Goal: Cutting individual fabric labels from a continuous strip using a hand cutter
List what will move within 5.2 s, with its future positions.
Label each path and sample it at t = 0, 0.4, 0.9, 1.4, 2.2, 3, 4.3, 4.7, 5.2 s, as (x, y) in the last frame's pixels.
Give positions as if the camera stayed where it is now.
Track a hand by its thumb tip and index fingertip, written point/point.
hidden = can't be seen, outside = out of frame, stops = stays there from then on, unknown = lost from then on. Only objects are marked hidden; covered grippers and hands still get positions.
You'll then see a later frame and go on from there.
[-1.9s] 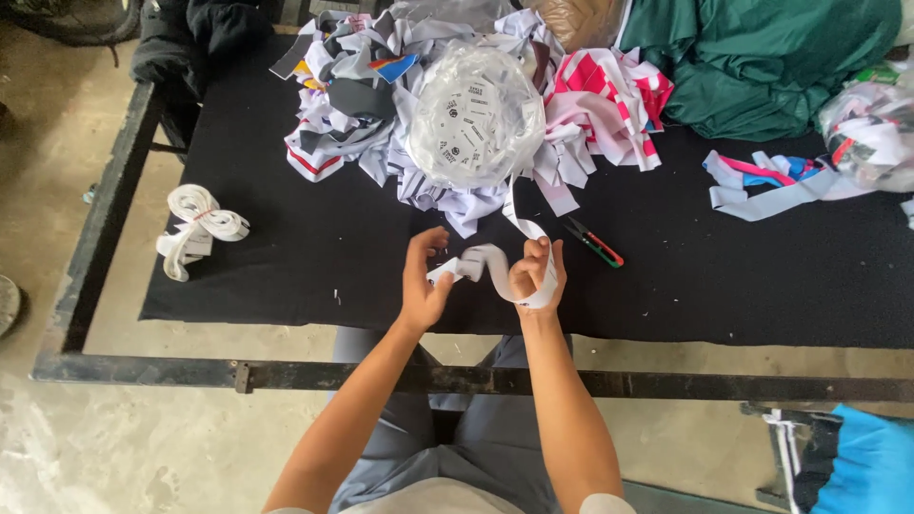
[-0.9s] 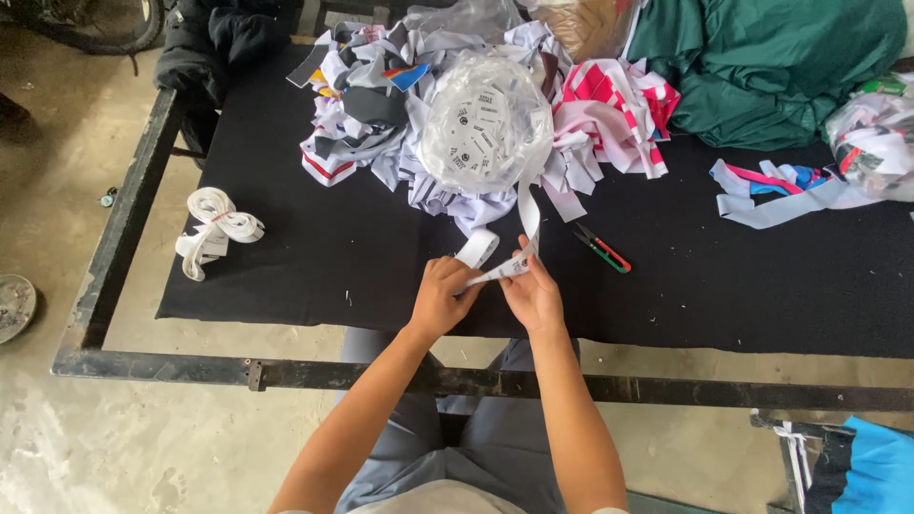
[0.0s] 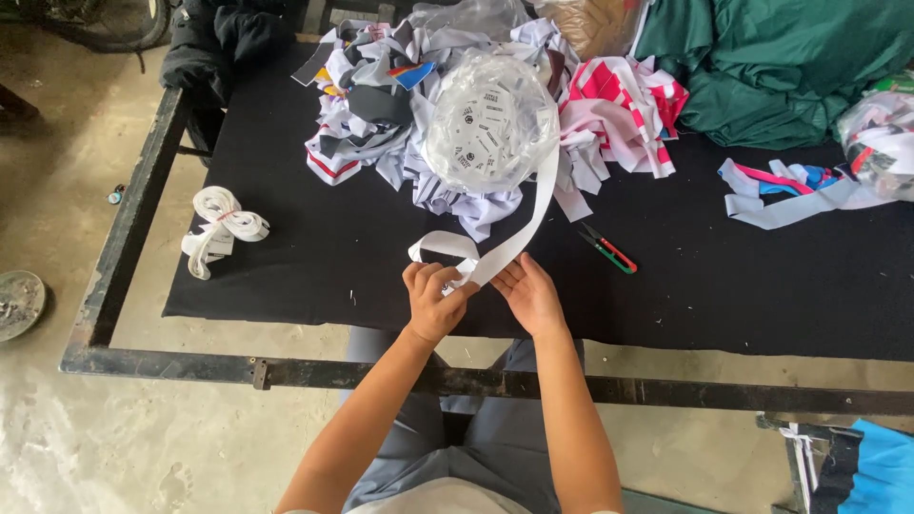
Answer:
white printed label strip: (500, 257) (514, 266) (510, 256) (512, 249) (508, 262) (507, 233) (510, 238) stops
left hand: (472, 280)/(472, 290) (487, 287)/(491, 287) (476, 271)/(479, 272) (480, 278)/(467, 251) (455, 251)/(461, 253) (470, 277)/(461, 228) (464, 267)/(458, 239) (467, 266)/(465, 244) (467, 267)/(469, 250)
right hand: (523, 253)/(508, 248) (530, 255)/(520, 251) (542, 260)/(533, 233) (534, 259)/(526, 236) (492, 269)/(489, 256) (489, 279)/(476, 259) (465, 294)/(464, 257) (506, 269)/(507, 239) (510, 270)/(510, 240)

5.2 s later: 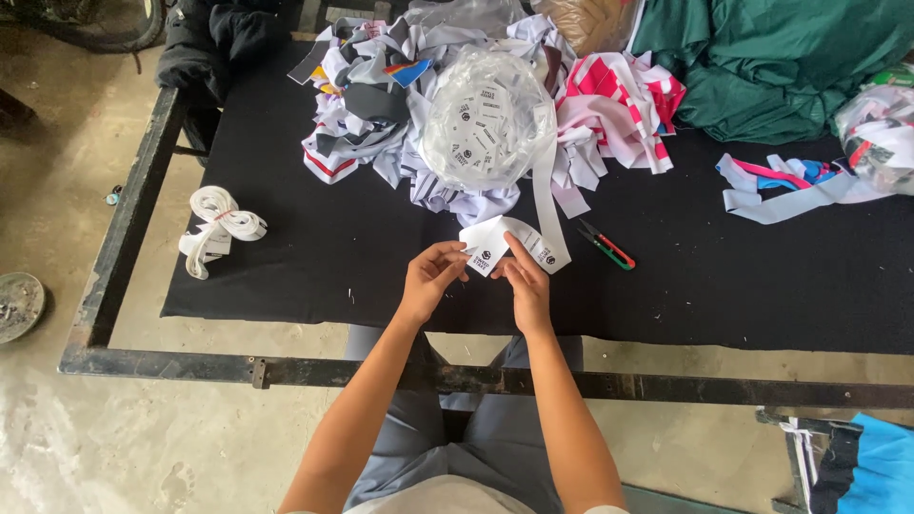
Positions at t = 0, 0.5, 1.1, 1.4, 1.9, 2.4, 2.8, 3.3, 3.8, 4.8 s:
left hand: (464, 264)/(465, 246) (471, 274)/(467, 244) (473, 268)/(472, 261) (452, 249)/(454, 249) (447, 246)/(447, 244) (466, 267)/(469, 264) (468, 264)/(465, 244) (457, 253)/(457, 246) (468, 263)/(462, 247) (442, 250)/(435, 236)
right hand: (507, 266)/(507, 236) (501, 270)/(503, 238) (469, 279)/(462, 271) (467, 288)/(472, 292) (475, 277)/(477, 260) (476, 284)/(485, 240) (478, 282)/(482, 245) (465, 293)/(475, 242) (460, 297)/(468, 245) (452, 301)/(458, 250)

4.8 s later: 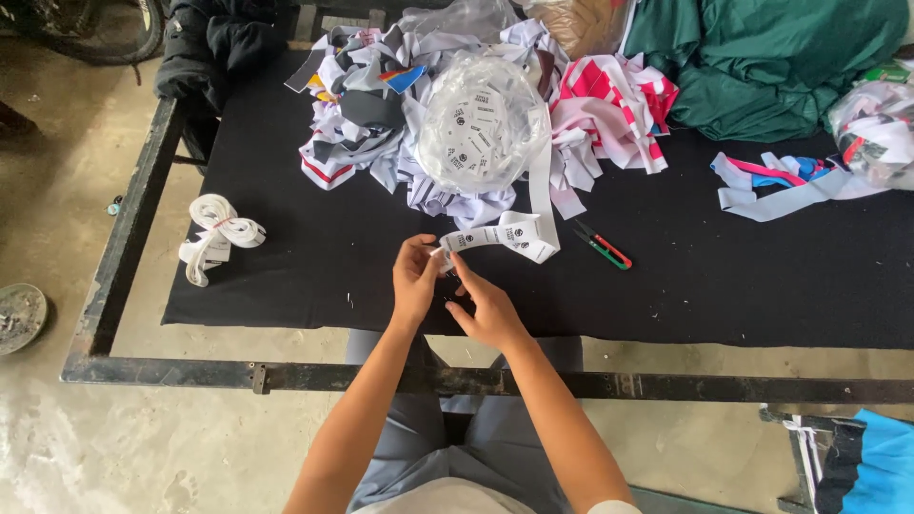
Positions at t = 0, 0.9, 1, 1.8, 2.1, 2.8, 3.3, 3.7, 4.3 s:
white printed label strip: (506, 236) (500, 245) (497, 243) (488, 240) (488, 240) (488, 229) (486, 231) (488, 244) (484, 248)
left hand: (439, 254)/(432, 239) (415, 260)/(416, 237) (403, 255)/(401, 235) (448, 261)/(440, 228) (453, 263)/(450, 231) (438, 257)/(437, 231) (453, 263)/(451, 235) (470, 277)/(467, 242) (456, 267)/(450, 238)
right hand: (450, 304)/(455, 253) (502, 268)/(533, 228) (510, 263)/(544, 227) (456, 300)/(459, 249) (455, 302)/(456, 249) (536, 260)/(558, 229) (456, 301)/(459, 246) (465, 291)/(462, 260) (467, 283)/(474, 258)

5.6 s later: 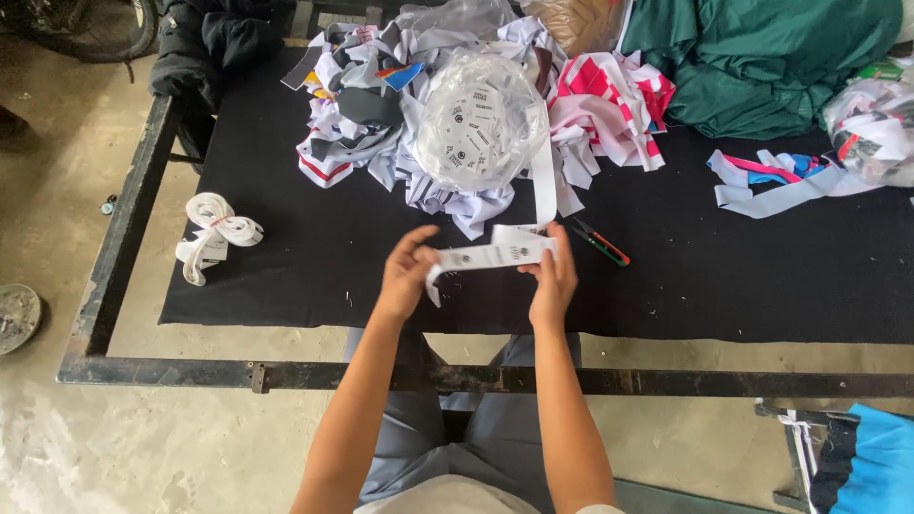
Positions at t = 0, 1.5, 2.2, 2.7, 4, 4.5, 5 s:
white printed label strip: (503, 253) (495, 242) (501, 243) (511, 244) (496, 234) (493, 238) (512, 267)
red and green thread snips: (601, 243) (601, 243) (601, 243) (594, 241) (514, 266) (501, 280) (583, 273)
left hand: (435, 260)/(432, 228) (502, 309)/(485, 287) (494, 288)/(493, 290) (455, 260)/(463, 248) (450, 261)/(448, 230) (453, 264)/(444, 225) (469, 286)/(468, 248)
right hand: (547, 250)/(558, 227) (464, 289)/(480, 237) (466, 296)/(479, 238) (573, 256)/(610, 238) (497, 274)/(492, 267) (482, 275)/(466, 261) (566, 250)/(566, 226)

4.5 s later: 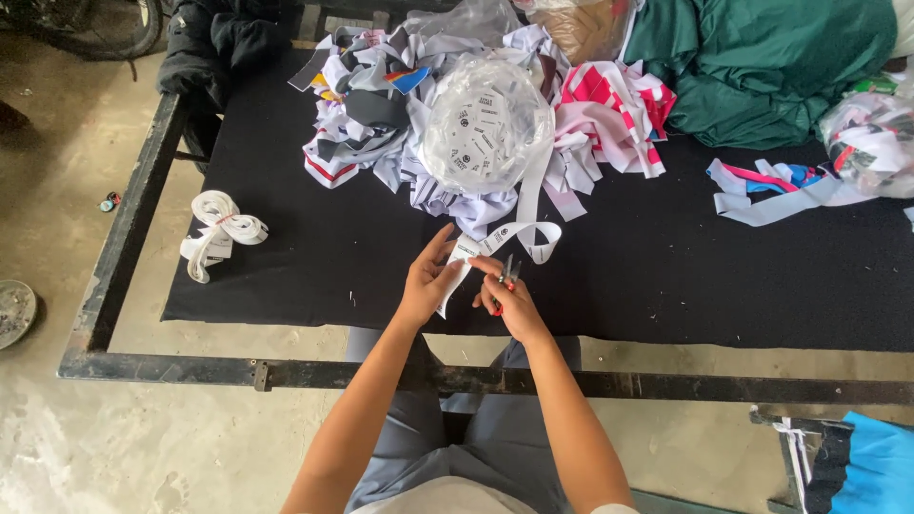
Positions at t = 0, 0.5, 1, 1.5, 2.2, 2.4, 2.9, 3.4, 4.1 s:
white printed label strip: (497, 238) (515, 268) (498, 263) (493, 266) (489, 266) (484, 265) (482, 263) (483, 266) (468, 255)
red and green thread snips: (506, 280) (587, 274) (533, 283) (483, 291) (480, 292) (484, 295) (501, 277) (492, 292) (526, 281)
left hand: (457, 265)/(448, 225) (472, 286)/(471, 249) (415, 243)/(408, 224) (454, 263)/(440, 236) (452, 256)/(445, 243) (441, 250)/(432, 235) (458, 262)/(453, 231) (470, 278)/(460, 250) (419, 241)/(404, 231)
right hand: (486, 275)/(469, 261) (569, 251)/(569, 228) (548, 257)/(548, 240) (461, 288)/(462, 277) (474, 297)/(477, 300) (473, 297)/(478, 302) (487, 287)/(493, 295) (481, 300)/(489, 310) (506, 296)/(516, 300)

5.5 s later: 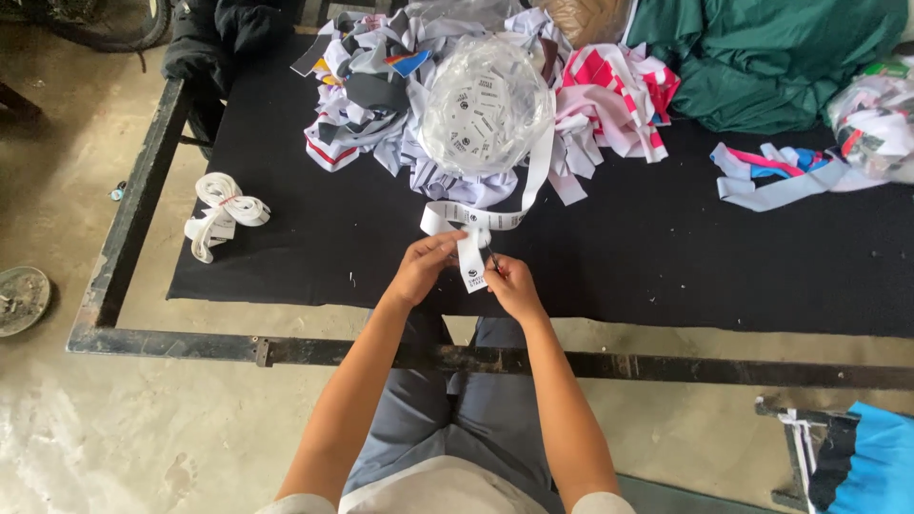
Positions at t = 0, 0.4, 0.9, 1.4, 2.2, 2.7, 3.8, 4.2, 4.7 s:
white printed label strip: (477, 228) (468, 233) (471, 231) (465, 230) (463, 217) (473, 233) (479, 216) stops
red and green thread snips: (494, 264) (493, 264) (495, 263) (494, 275) (499, 267) (507, 251) (505, 232) (490, 242) (491, 243)
left hand: (453, 241)/(465, 230) (422, 227)/(433, 214) (426, 228)/(427, 211) (432, 231)/(422, 216) (425, 227)/(412, 222) (473, 264)/(468, 231) (446, 219)/(436, 196) (449, 224)/(446, 205) (459, 233)/(457, 211)
right hand: (485, 275)/(484, 281) (483, 278)/(487, 284) (488, 280)/(489, 287) (488, 285)/(492, 291) (479, 266)/(478, 271) (488, 256)/(489, 261) (502, 232)/(503, 230) (497, 234)/(501, 249) (495, 234)/(500, 254)

